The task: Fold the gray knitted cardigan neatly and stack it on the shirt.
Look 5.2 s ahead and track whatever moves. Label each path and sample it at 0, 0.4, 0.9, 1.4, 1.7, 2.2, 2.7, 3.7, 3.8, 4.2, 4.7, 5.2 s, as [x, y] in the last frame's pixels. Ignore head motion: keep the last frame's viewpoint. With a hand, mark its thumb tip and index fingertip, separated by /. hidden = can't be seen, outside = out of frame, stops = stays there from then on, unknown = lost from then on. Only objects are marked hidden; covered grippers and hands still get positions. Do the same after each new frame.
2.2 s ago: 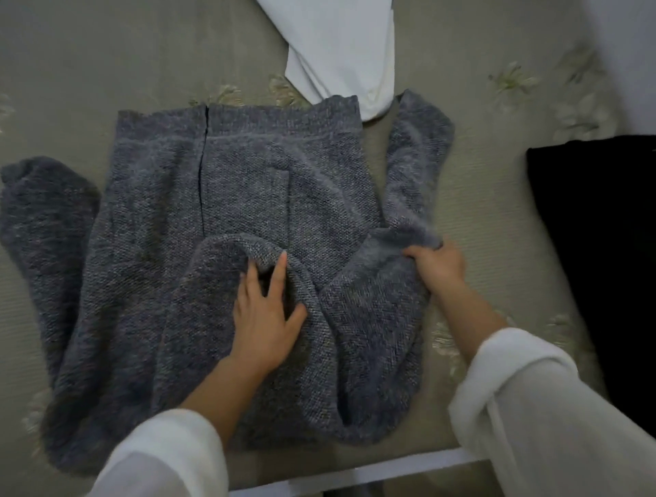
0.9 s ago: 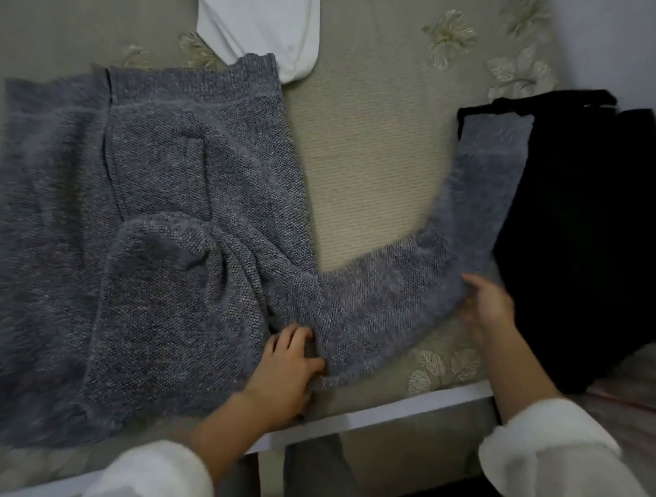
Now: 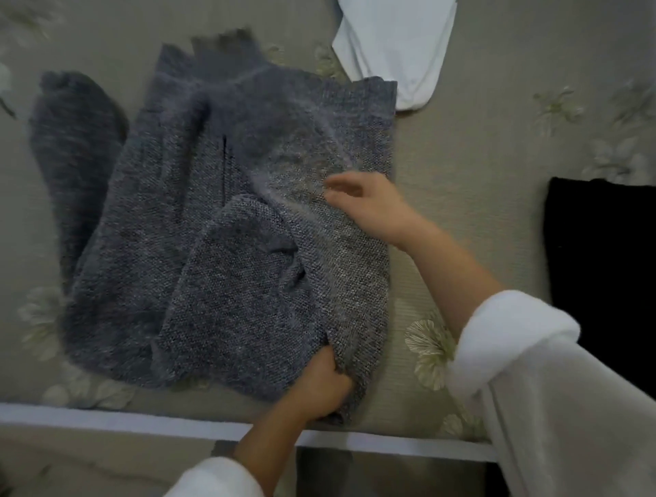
gray knitted cardigan: [241, 231] [248, 232] [248, 232] [249, 232] [229, 224] [196, 223] [201, 234] [182, 230] [163, 232] [247, 231] [252, 234] [250, 237]
left hand: [354, 369]/[361, 348] [360, 328]/[366, 332] [306, 319]/[306, 299] [224, 312]/[222, 273] [65, 264]/[46, 248] outside outside outside outside [231, 279]/[232, 228] [166, 326]/[166, 276] [193, 280]/[188, 246]
right hand: [325, 197]/[324, 184] [382, 269]/[392, 272] [343, 267]/[362, 231] [291, 308]/[301, 268] [169, 314]/[165, 267] [167, 292]/[179, 238] [114, 324]/[120, 275] [93, 303]/[120, 258] [114, 285]/[148, 252] [271, 265]/[263, 261] [259, 187]/[272, 192] [252, 205]/[276, 159]

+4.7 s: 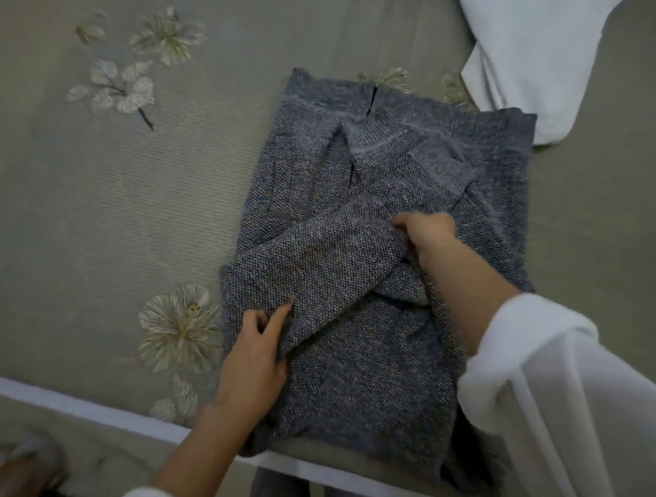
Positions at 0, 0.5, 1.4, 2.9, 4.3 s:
gray knitted cardigan: [379, 266] [385, 272] [370, 293] [416, 496] [396, 268]
left hand: [282, 354]/[287, 301] [327, 313]/[317, 274] [311, 445]/[314, 376] [272, 423]/[260, 388] [338, 238]/[325, 205]
right hand: [390, 217]/[401, 223] [388, 238]/[420, 191] [424, 484]/[474, 425] [550, 486]/[541, 436] [454, 264]/[478, 232]

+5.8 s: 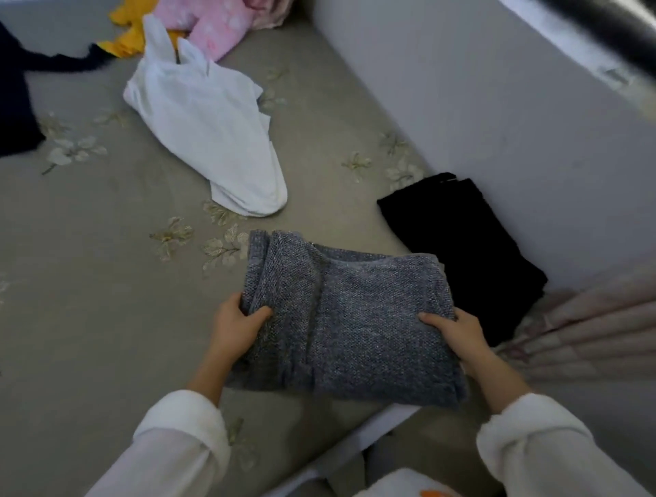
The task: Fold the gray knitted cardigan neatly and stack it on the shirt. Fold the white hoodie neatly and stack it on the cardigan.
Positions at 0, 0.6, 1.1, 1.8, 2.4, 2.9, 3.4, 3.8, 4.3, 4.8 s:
gray knitted cardigan: [348, 320] [470, 243] [468, 250] [453, 248] [460, 240] stops
white hoodie sweatshirt: [210, 123] [210, 123] [210, 123] [210, 123] [210, 123] [210, 123] [210, 123] [237, 162] [243, 239] [268, 344]
left hand: [270, 308]/[260, 298] [446, 176]/[441, 163] [463, 189]/[459, 171] [452, 224]/[441, 206] [377, 273]/[363, 260] [243, 307]/[232, 298] [223, 284]/[208, 272] [223, 283]/[208, 269] [250, 333]/[256, 319] [292, 401]/[292, 402]
right hand: [417, 314]/[429, 308] [552, 265]/[551, 265] [537, 279]/[562, 287] [481, 279]/[505, 255] [434, 268]/[437, 247] [309, 292]/[310, 272] [270, 224]/[262, 199] [242, 230]/[248, 232] [277, 327]/[277, 329] [319, 351]/[320, 355]

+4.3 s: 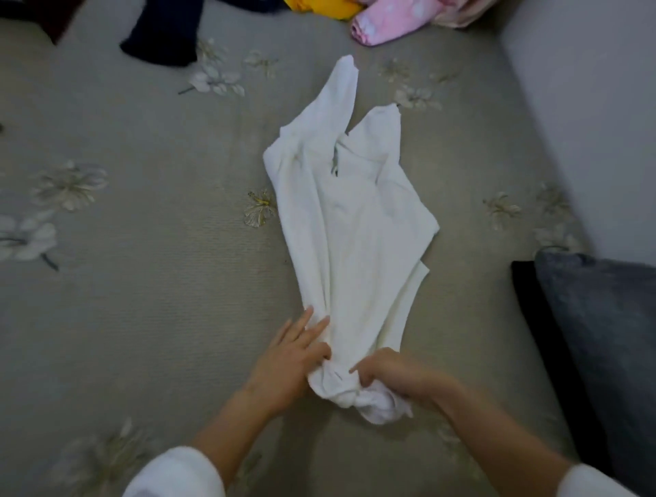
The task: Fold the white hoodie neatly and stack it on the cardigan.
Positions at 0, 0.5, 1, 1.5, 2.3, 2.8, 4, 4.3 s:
white hoodie sweatshirt: [348, 241] [332, 393] [343, 356] [349, 390] hidden hidden hidden hidden
left hand: [319, 364]/[331, 348] [340, 491]/[335, 488] [314, 318]/[291, 290] [281, 368]/[271, 369] [68, 423]/[91, 310] unknown
right hand: [360, 380]/[360, 382] [393, 432]/[390, 437] [385, 338]/[365, 299] [395, 406]/[424, 404] outside/[639, 388] unknown

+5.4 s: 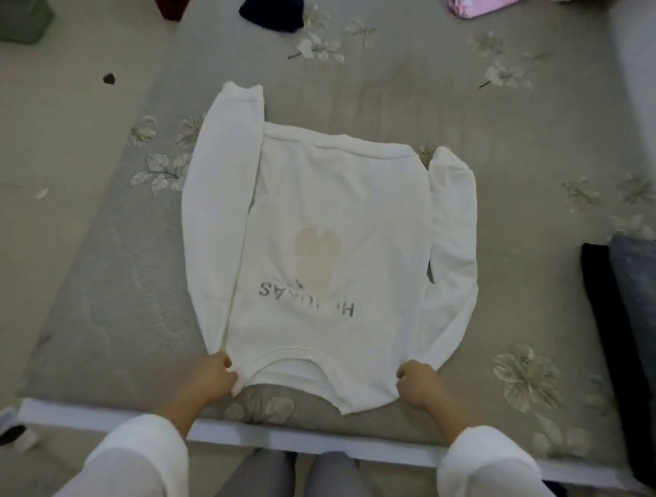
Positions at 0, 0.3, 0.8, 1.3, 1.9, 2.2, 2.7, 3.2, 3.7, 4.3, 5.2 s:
white hoodie sweatshirt: [330, 261] [330, 254] [329, 252] [340, 231] [340, 222] [342, 221] [340, 230] [341, 227] [339, 233] [365, 262] [327, 266]
left hand: [234, 370]/[228, 363] [256, 379]/[258, 346] [296, 268]/[296, 250] [322, 215]/[316, 198] [324, 212]/[316, 196] [324, 212]/[316, 196] [324, 213]/[316, 196] [323, 213]/[315, 198] [323, 215]/[316, 197] [451, 329]/[449, 299] [424, 378]/[435, 354]
right hand: [400, 378]/[398, 374] [331, 395]/[342, 371] [369, 284]/[370, 280] [415, 176]/[413, 170] [405, 159]/[409, 157] [417, 158]/[429, 143] [429, 156]/[426, 155] [441, 142]/[438, 141] [453, 203]/[464, 208] [628, 256]/[621, 262] [415, 282]/[413, 271]

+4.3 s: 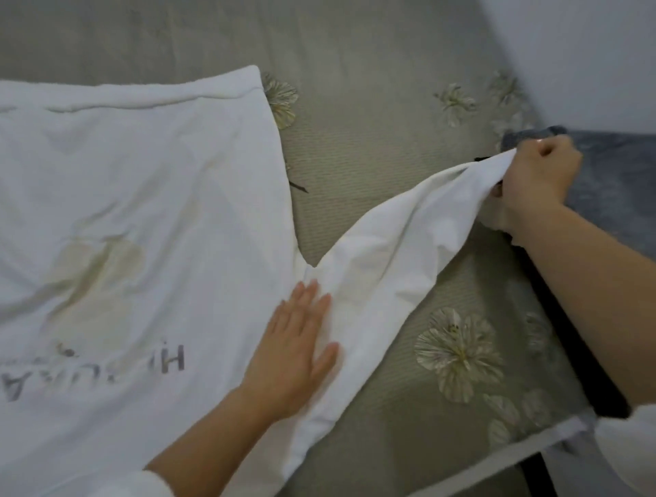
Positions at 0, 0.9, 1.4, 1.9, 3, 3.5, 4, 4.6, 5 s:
white hoodie sweatshirt: [154, 277] [103, 302] [117, 289] [107, 272] [17, 291] outside outside outside [37, 283]
left hand: [336, 337]/[325, 287] [324, 422]/[333, 375] [23, 232]/[25, 230] outside outside outside outside outside outside
right hand: [534, 147]/[530, 157] [263, 280]/[261, 262] [207, 323]/[219, 260] [168, 282]/[177, 223] outside outside outside outside [94, 191]/[83, 201]

